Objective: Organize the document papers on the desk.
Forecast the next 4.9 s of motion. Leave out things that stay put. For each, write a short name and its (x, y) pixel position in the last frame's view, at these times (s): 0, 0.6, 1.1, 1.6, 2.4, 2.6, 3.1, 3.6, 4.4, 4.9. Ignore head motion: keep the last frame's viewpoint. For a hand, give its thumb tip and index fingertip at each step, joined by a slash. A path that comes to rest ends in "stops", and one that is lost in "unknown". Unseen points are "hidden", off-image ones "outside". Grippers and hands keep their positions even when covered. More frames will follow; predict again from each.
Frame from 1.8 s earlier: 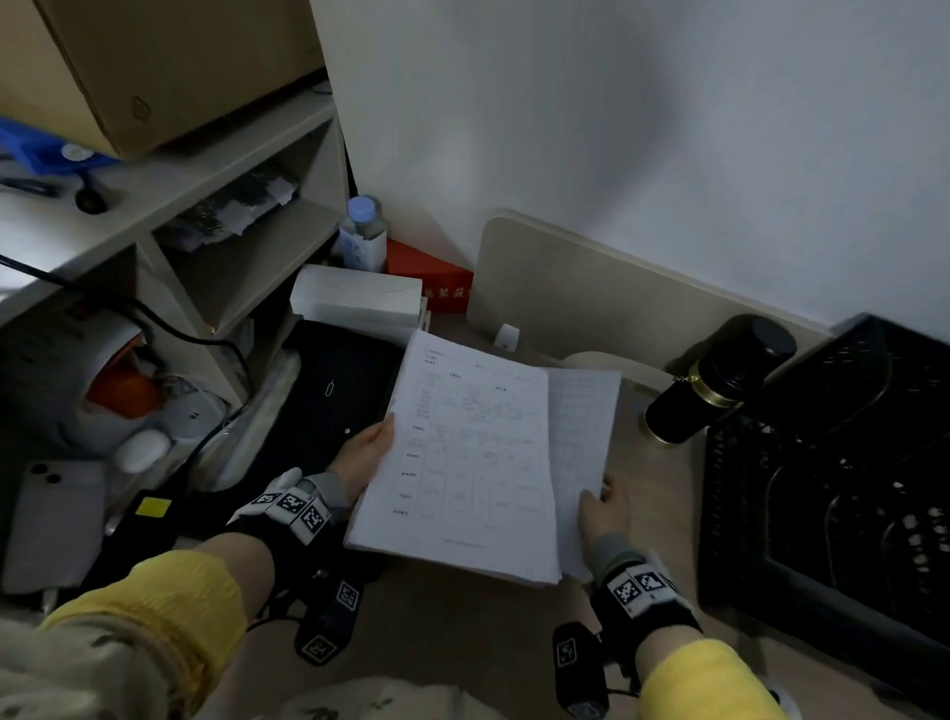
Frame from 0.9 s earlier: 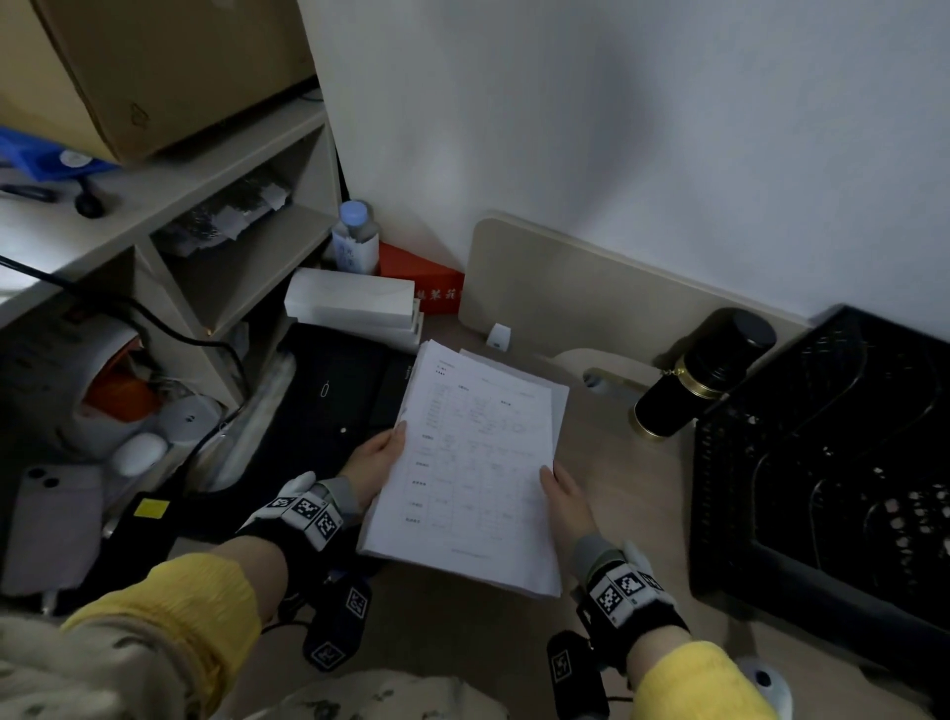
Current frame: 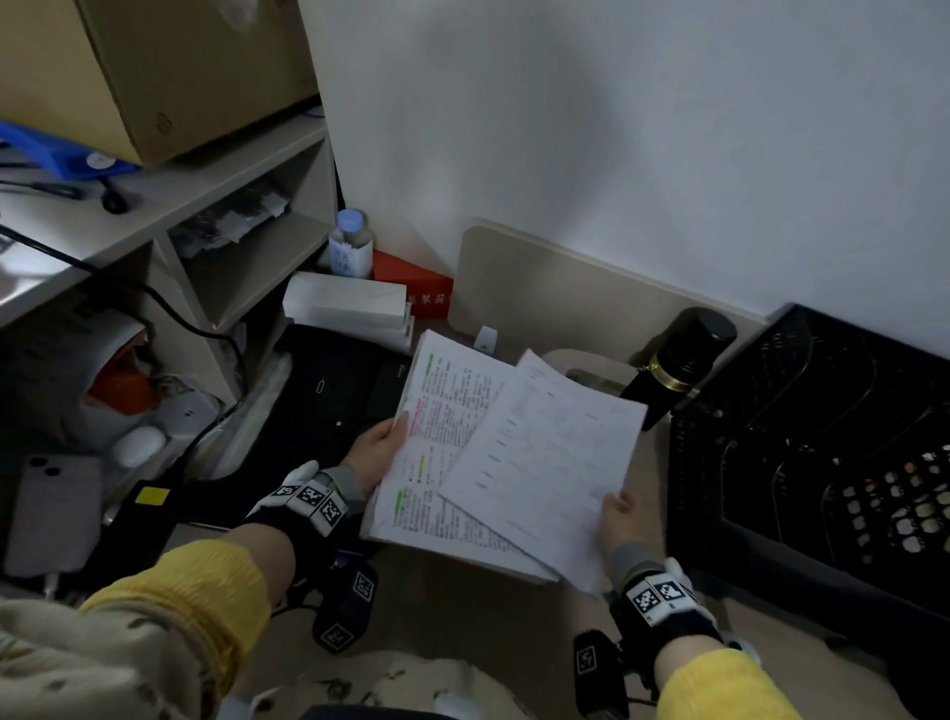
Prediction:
stack of printed documents: (438, 453) (479, 463) (490, 476) (476, 478) (494, 458) (507, 466) (449, 469) (481, 560) (481, 439) (492, 450)
sheet with printed table: (546, 463) (616, 463) (544, 358) (509, 367) (476, 378) (467, 380) (443, 387) stops
notes sheet with colored highlights: (442, 438) (488, 452) (502, 449) (492, 448) (521, 457) (539, 479) (567, 487) (579, 463) (641, 505) (630, 494)
left hand: (409, 418)/(421, 424) (415, 423)/(432, 429) (430, 427)/(441, 434) (412, 435)/(427, 444) (432, 422)/(438, 429) (445, 427)/(451, 432) (463, 432)/(471, 436) (471, 443)/(469, 433) (427, 416)/(432, 414) (441, 427)/(440, 422)
right hand: (613, 501)/(615, 491) (642, 511)/(642, 494) (548, 432)/(550, 430) (542, 455)/(549, 464) (562, 475)/(561, 449) (570, 482)/(569, 475) (600, 493)/(597, 489) (612, 491)/(608, 486) (674, 537)/(660, 535) (656, 531)/(659, 524)

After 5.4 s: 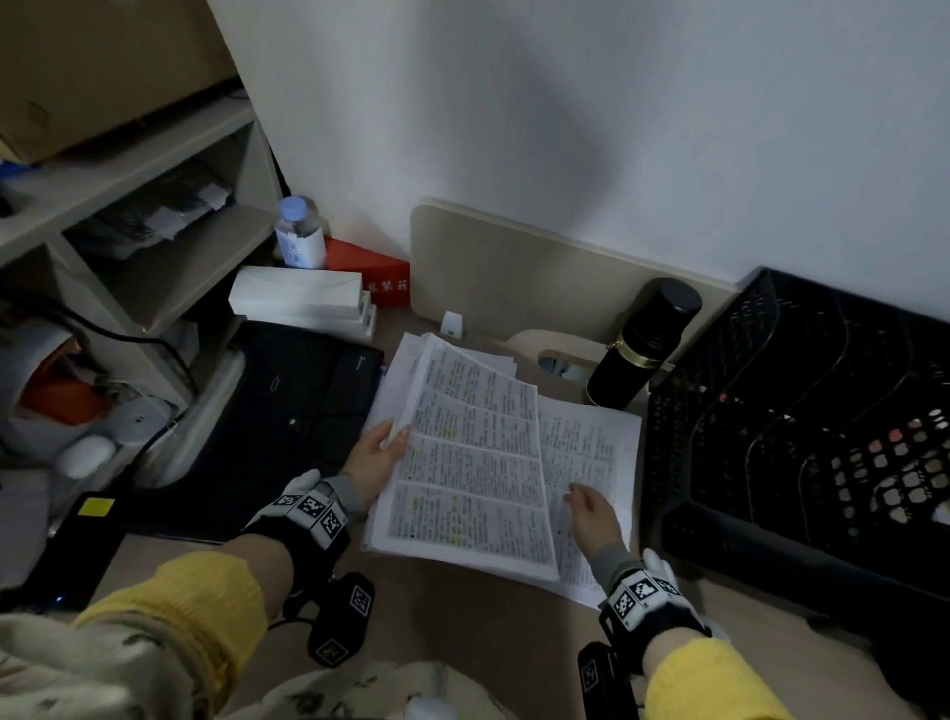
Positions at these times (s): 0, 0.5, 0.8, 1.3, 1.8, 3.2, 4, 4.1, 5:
stack of printed documents: (466, 463) (472, 455) (415, 456) (457, 459) (459, 457) (425, 453) (448, 450) (451, 449) (438, 483)
gray densely printed sheet: (469, 463) (474, 452) (499, 443) (591, 477) (585, 486) (631, 453) hidden hidden hidden
sheet with text columns: hidden hidden hidden (406, 522) (445, 470) (504, 485) (577, 497) (577, 498) (519, 682)
exam paper with pictures: hidden hidden hidden hidden hidden (429, 445) (448, 450) (451, 449) (438, 483)
left hand: (408, 431)/(419, 424) (410, 424)/(421, 415) (410, 419)/(414, 411) (403, 423)/(408, 416) (399, 425)/(404, 416) (410, 417)/(410, 406) (396, 419)/(392, 414) (396, 420)/(391, 414) (375, 450)/(379, 444)
right hand: (574, 490)/(569, 487) (542, 467)/(541, 458) (559, 468)/(552, 465) (644, 505)/(633, 491) (617, 509)/(628, 498) (594, 473)/(587, 459) (627, 514)/(630, 493) (620, 512)/(630, 487) (515, 502)/(520, 472)

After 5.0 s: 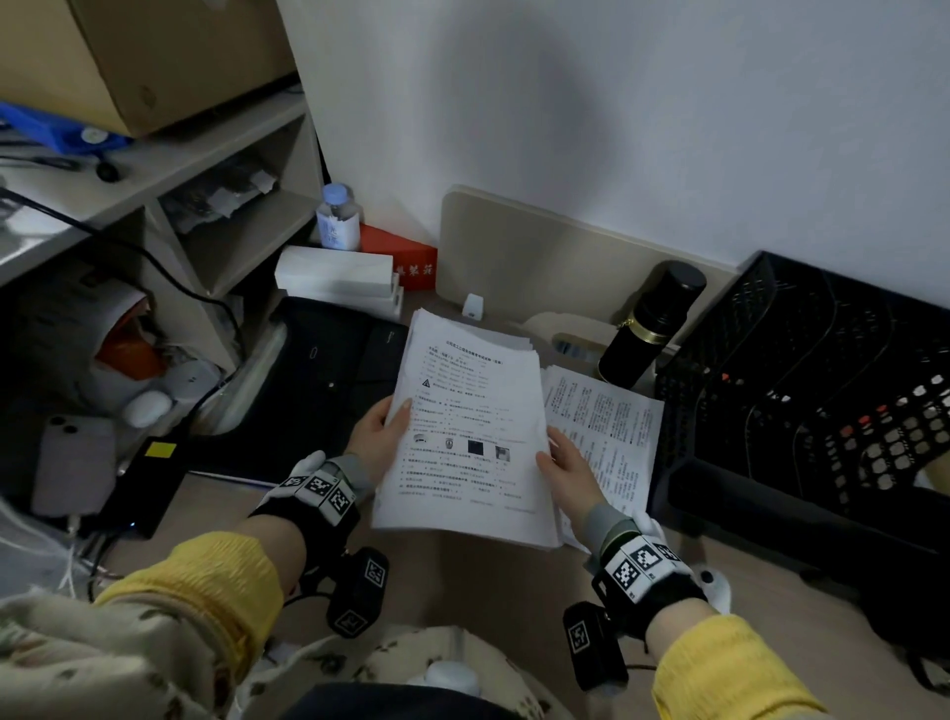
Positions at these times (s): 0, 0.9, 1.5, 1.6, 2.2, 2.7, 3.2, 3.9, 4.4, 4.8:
stack of printed documents: (469, 434) (465, 444) (472, 430) (445, 471) (427, 486) (429, 429) (422, 433) (456, 405) (446, 398) (438, 409)
exam paper with pictures: (469, 434) (464, 444) (473, 430) (482, 421) (510, 409) (521, 424) (524, 441) (571, 500) (473, 533) (428, 560)
sheet with bold headings: hidden hidden hidden hidden hidden (440, 384) (433, 403) (456, 405) (449, 398) (441, 409)
left hand: (415, 401)/(416, 398) (423, 385)/(417, 383) (414, 385)/(420, 395) (414, 386)/(437, 396) (435, 404)/(434, 397) (421, 397)/(428, 394) (412, 401)/(418, 395) (392, 387)/(403, 382) (380, 382)/(386, 373) (376, 388)/(382, 382)
right hand: (538, 452)/(541, 429) (529, 458)/(527, 457) (541, 434)/(540, 435) (551, 433)/(548, 433) (572, 434)/(572, 424) (584, 450)/(575, 444) (579, 466)/(581, 460) (623, 512)/(624, 502) (542, 508)/(529, 500) (487, 530)/(478, 524)

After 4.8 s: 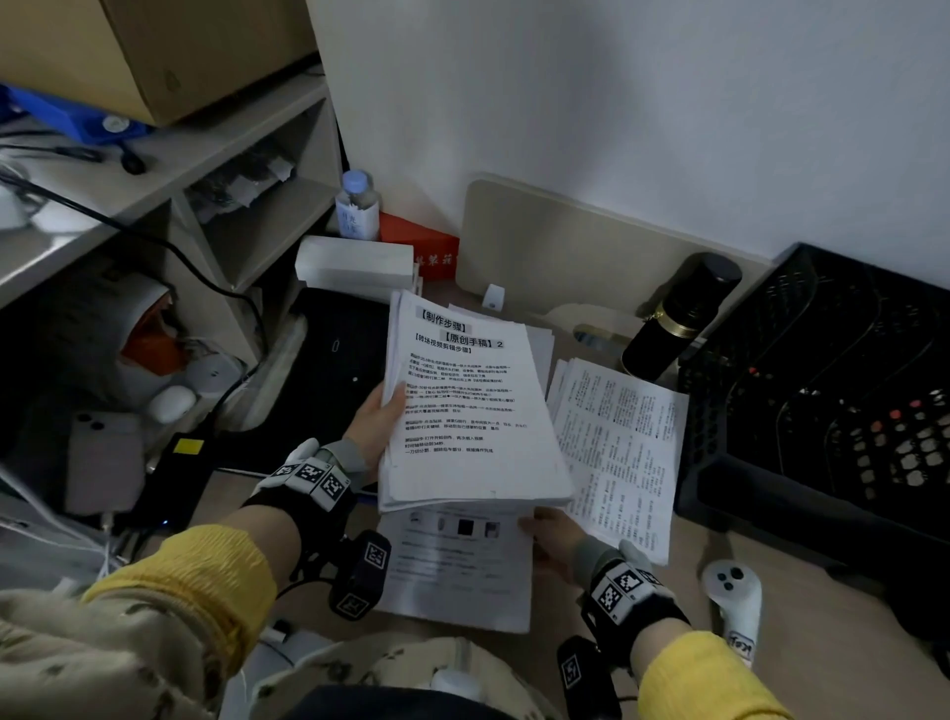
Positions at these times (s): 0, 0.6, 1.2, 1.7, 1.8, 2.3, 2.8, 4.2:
stack of printed documents: (468, 405) (471, 403) (470, 409) (481, 434) (484, 433) (476, 443) (451, 411) (477, 423)
sheet with bold headings: (471, 405) (472, 399) (475, 405) (486, 432) (489, 432) (503, 436) (575, 453) (464, 571)
contract cover sheet: hidden hidden hidden hidden hidden hidden (454, 411) (479, 423)
left hand: (405, 385)/(410, 377) (411, 385)/(416, 377) (414, 387)/(419, 380) (434, 396)/(439, 390) (438, 396)/(443, 390) (447, 394)/(449, 384) (412, 388)/(416, 381) (422, 395)/(423, 388)
right hand: (517, 526)/(508, 520) (525, 520)/(517, 516) (522, 516)/(518, 517) (558, 448)/(547, 446) (552, 452)/(554, 439) (562, 454)/(559, 451) (607, 498)/(632, 472) (531, 534)/(526, 553)

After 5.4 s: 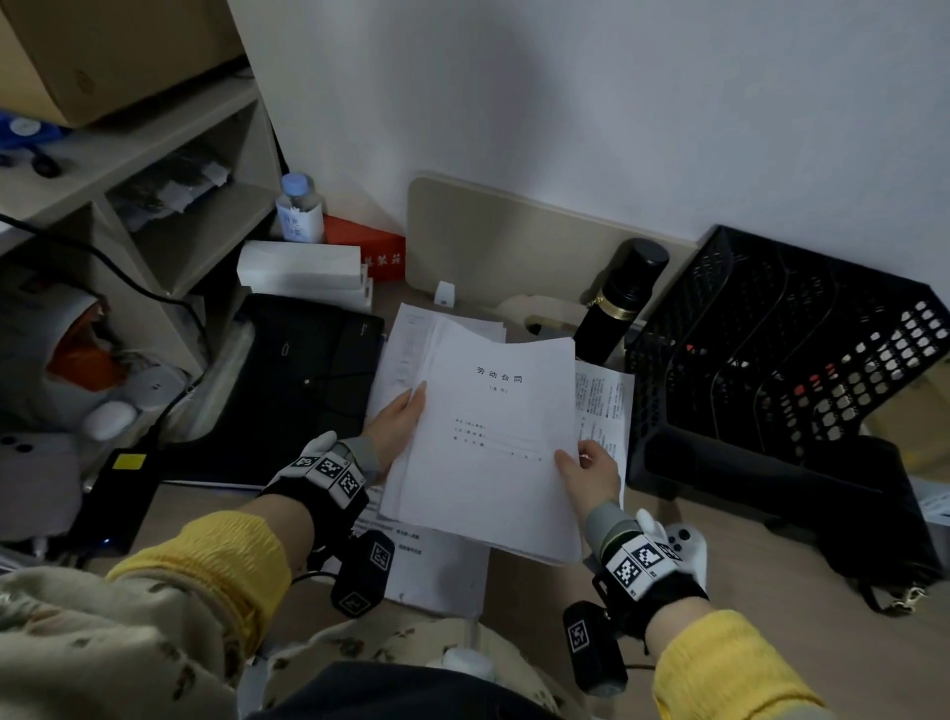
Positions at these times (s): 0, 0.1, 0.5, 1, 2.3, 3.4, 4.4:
stack of printed documents: (490, 442) (440, 437) (450, 420) (466, 409) (491, 430) (453, 409) (511, 442)
contract cover sheet: (494, 442) (501, 442) (569, 479) (565, 518) (539, 594) (539, 594) hidden
sheet with paragraphs of text: hidden hidden (453, 420) (466, 409) (492, 430) (554, 462) (532, 595)
left hand: (428, 379)/(426, 388) (432, 379)/(429, 387) (410, 380)/(419, 383) (397, 378)/(392, 383) (434, 389)/(444, 391) (433, 383)/(446, 387) (460, 398)/(465, 395)
right hand: (562, 453)/(562, 454) (571, 457)/(568, 450) (624, 505)/(622, 489) (629, 540)/(624, 519) (597, 483)/(593, 484) (621, 492)/(609, 483) (597, 476)/(581, 486)

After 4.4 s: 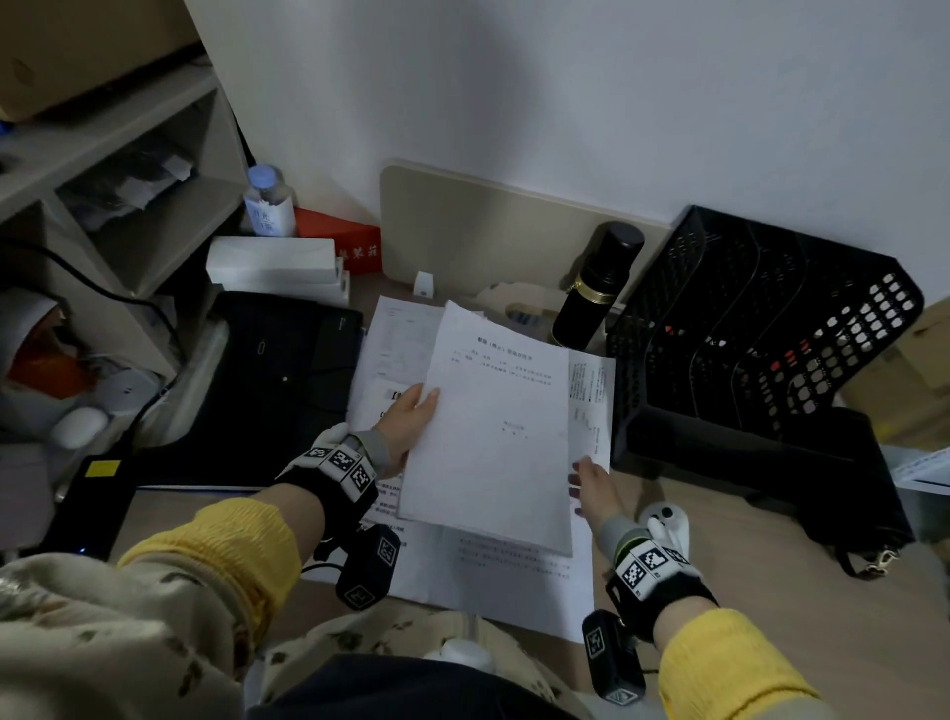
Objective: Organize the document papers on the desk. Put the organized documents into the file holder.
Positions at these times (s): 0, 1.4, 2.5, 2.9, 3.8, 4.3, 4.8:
stack of printed documents: (493, 430) (520, 514) (509, 510) stops
sheet with printed table: (398, 344) (398, 344) (398, 344) (398, 344) (414, 277) (412, 270) (416, 251)
left hand: (440, 388)/(445, 385) (467, 468)/(459, 458) (435, 424)/(436, 421) (400, 366)/(398, 363) (381, 368)/(369, 359) (380, 366)/(369, 358) (376, 352)/(368, 347)
right hand: (580, 460)/(565, 470) (585, 513)/(589, 525) (571, 481)/(584, 461) (523, 413)/(526, 397) (477, 363)/(472, 364) (458, 368)/(465, 356) (474, 342)/(466, 335)

